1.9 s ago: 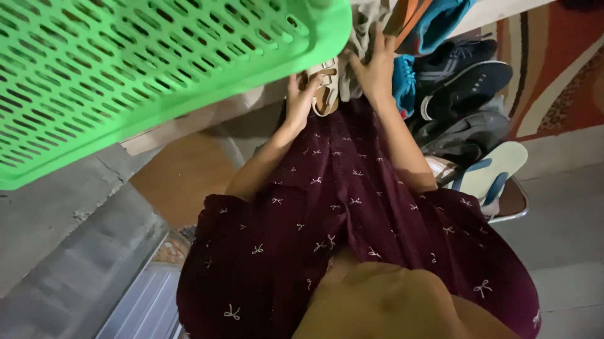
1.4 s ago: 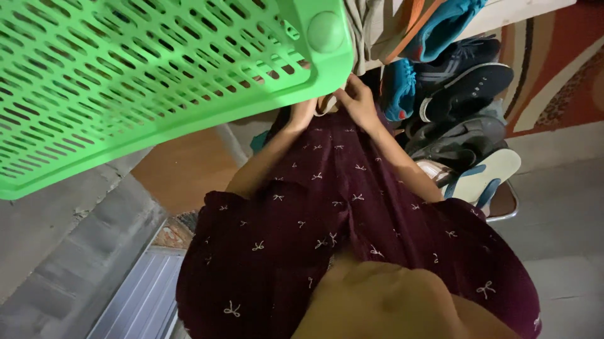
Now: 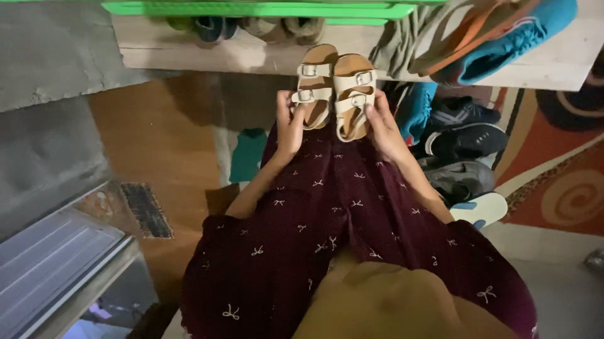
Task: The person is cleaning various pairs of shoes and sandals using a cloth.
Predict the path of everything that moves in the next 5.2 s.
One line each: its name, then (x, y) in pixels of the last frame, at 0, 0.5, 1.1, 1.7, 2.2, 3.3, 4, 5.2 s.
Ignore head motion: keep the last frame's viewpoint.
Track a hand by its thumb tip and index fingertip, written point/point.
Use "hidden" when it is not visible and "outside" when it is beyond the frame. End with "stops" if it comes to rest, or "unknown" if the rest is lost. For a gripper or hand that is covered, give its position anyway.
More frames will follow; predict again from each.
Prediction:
cream buckled child's sandal: (314, 87) (238, 29) (223, 9) (237, 3) (257, 9) (257, 7) hidden hidden
cream buckled child's sandal: (354, 95) outside outside outside outside outside outside outside
left hand: (304, 102)/(299, 98) (250, 65)/(233, 48) (246, 42)/(226, 7) (259, 33)/outside (273, 31)/outside (272, 27)/outside (262, 33)/outside (268, 45)/(250, 6)
right hand: (368, 105)/(363, 91) (286, 81)/(308, 34) (281, 42)/(301, 15) (292, 34)/(309, 4) (309, 34)/(326, 9) (315, 31)/(331, 9) (281, 26)/outside (272, 25)/outside

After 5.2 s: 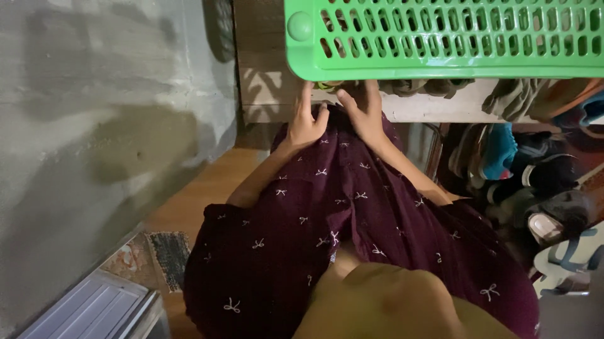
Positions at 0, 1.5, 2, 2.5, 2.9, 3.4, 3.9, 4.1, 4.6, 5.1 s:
cream buckled child's sandal: (330, 85) outside outside outside outside outside outside outside outside hidden
white flip-flop with blue straps: (569, 256) (569, 256) (569, 256) (569, 256) (549, 272) (563, 284) (541, 252) (543, 253) (518, 232) (491, 191)
white flip-flop with blue straps: (557, 281) (557, 281) (557, 281) (557, 281) (557, 281) (557, 281) (523, 278) (529, 281) (535, 277) (533, 210)
left hand: (324, 105)/(308, 75) (348, 193)/(376, 173) (397, 224)/(428, 213) (426, 220)/(454, 214) (431, 216)/(451, 203) (426, 232)/(439, 217) (426, 209)/(442, 196) (425, 209)/(436, 197) (401, 198)/(410, 185) (363, 172)/(368, 150)
right hand: (339, 92)/(353, 67) (375, 208)/(400, 199) (423, 248)/(434, 244) (436, 250)/(450, 249) (425, 241)/(435, 240) (431, 254)/(440, 250) (418, 250)/(424, 251) (424, 255)/(426, 250) (425, 263)/(434, 262) (436, 226)/(448, 216)

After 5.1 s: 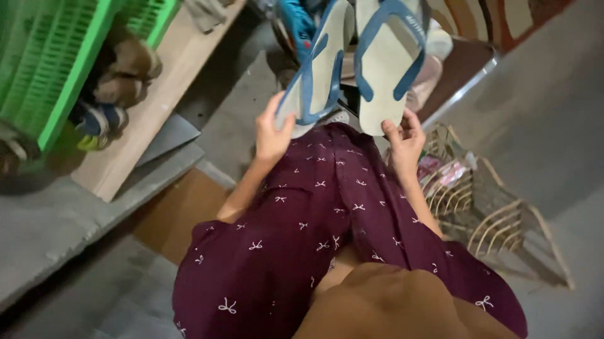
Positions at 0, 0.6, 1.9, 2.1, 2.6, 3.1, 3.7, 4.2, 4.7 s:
white flip-flop with blue straps: (316, 71) (280, 15) outside outside outside (243, 11) outside outside outside
white flip-flop with blue straps: (389, 61) outside outside outside stops
gray-beige cloth: (208, 11) (208, 11) (208, 11) (208, 11) (208, 11) outside outside (307, 2) outside
left hand: (292, 113)/(285, 92) (275, 59)/(262, 36) outside outside (277, 37)/outside (247, 53)/(233, 34) (247, 27)/(232, 1) (240, 2)/outside (241, 9)/outside
right hand: (386, 121)/(395, 106) (344, 72)/(349, 61) (326, 7)/outside outside (298, 24)/(300, 15) (255, 2)/outside (320, 24)/outside (324, 42)/(314, 10) (290, 21)/outside

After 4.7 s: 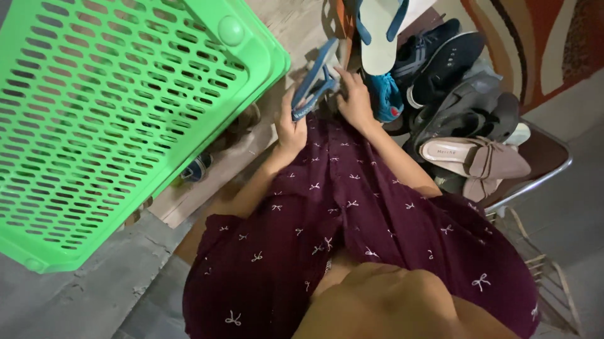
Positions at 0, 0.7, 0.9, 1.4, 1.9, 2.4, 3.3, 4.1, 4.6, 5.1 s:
white flip-flop with blue straps: (315, 80) (319, 77) (311, 80) (309, 82) (308, 91) (317, 88) (342, 103) (307, 120) (308, 119) (311, 105)
white flip-flop with blue straps: (380, 24) (360, 46) (355, 53) (415, 62) (326, 155) (347, 156) (412, 178) (341, 211) (332, 205) (346, 174)
gray-beige cloth: (326, 85) (483, 104) stops
left hand: (301, 101)/(296, 83) (304, 105)/(293, 83) (301, 103)/(290, 82) (299, 100)/(289, 84) (302, 115)/(296, 97) (319, 120)/(314, 104) (340, 140)/(329, 128) (295, 152)/(312, 134) (316, 154)/(309, 137) (328, 145)/(317, 128)
right hand: (340, 96)/(338, 65) (371, 77)/(394, 61) (362, 93)/(375, 84) (453, 97)/(478, 89) (365, 103)/(393, 92) (346, 169)/(367, 134) (414, 166)/(411, 136) (363, 186)/(365, 160) (361, 213)/(363, 170) (367, 181)/(365, 142)

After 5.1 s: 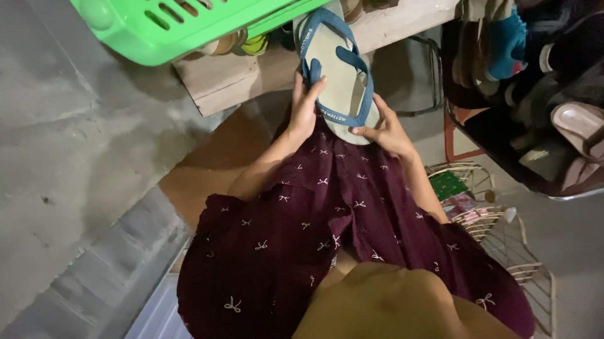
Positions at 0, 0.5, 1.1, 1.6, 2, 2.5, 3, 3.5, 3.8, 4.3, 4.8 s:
white flip-flop with blue straps: (319, 28) (342, 23) hidden hidden hidden hidden hidden hidden hidden hidden hidden
white flip-flop with blue straps: (340, 80) (370, 64) (374, 38) (373, 31) (369, 40) (369, 48) (365, 55) (359, 63) (356, 67) (355, 68) (303, 156)
left hand: (323, 81)/(316, 63) (346, 84)/(316, 47) (357, 94)/(329, 49) (356, 97)/(338, 50) (352, 96)/(337, 51) (353, 97)/(336, 50) (349, 96)/(336, 53) (348, 101)/(336, 58) (345, 99)/(326, 61) (342, 102)/(326, 63) (329, 105)/(332, 66)
right hand: (351, 132)/(361, 92) (370, 116)/(378, 81) (362, 90)/(376, 52) (357, 77)/(397, 26) (359, 77)/(385, 30) (367, 54)/(381, 34) (365, 72)/(370, 57) (358, 65)/(355, 54) (366, 74)/(366, 52) (359, 70)/(362, 51) (354, 84)/(365, 64)

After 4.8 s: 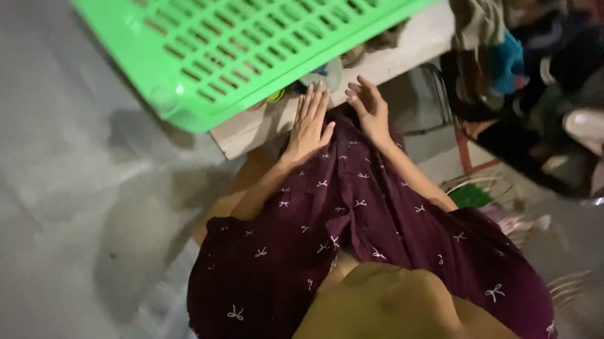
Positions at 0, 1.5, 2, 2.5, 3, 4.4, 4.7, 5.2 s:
gray-beige cloth: (477, 24) (477, 24) (477, 24) (477, 24) (477, 24) (554, 49) outside outside
taupe mule with bow: (587, 137) (587, 137) (575, 155) (599, 158) outside (568, 84) (577, 85) (586, 103)
left hand: (333, 123)/(326, 88) (443, 158)/(463, 128) (449, 149)/(473, 119) (457, 138)/(470, 110) (460, 120)/(468, 134) (454, 119)/(437, 92) (463, 117)/(454, 88) (484, 114)/(485, 80)
right hand: (353, 98)/(359, 77) (486, 159)/(492, 151) (488, 146)/(494, 139) (511, 154)/(512, 147) (547, 126)/(543, 118) (490, 70)/(502, 42) (542, 100)/(554, 85) (573, 92)/(592, 75)

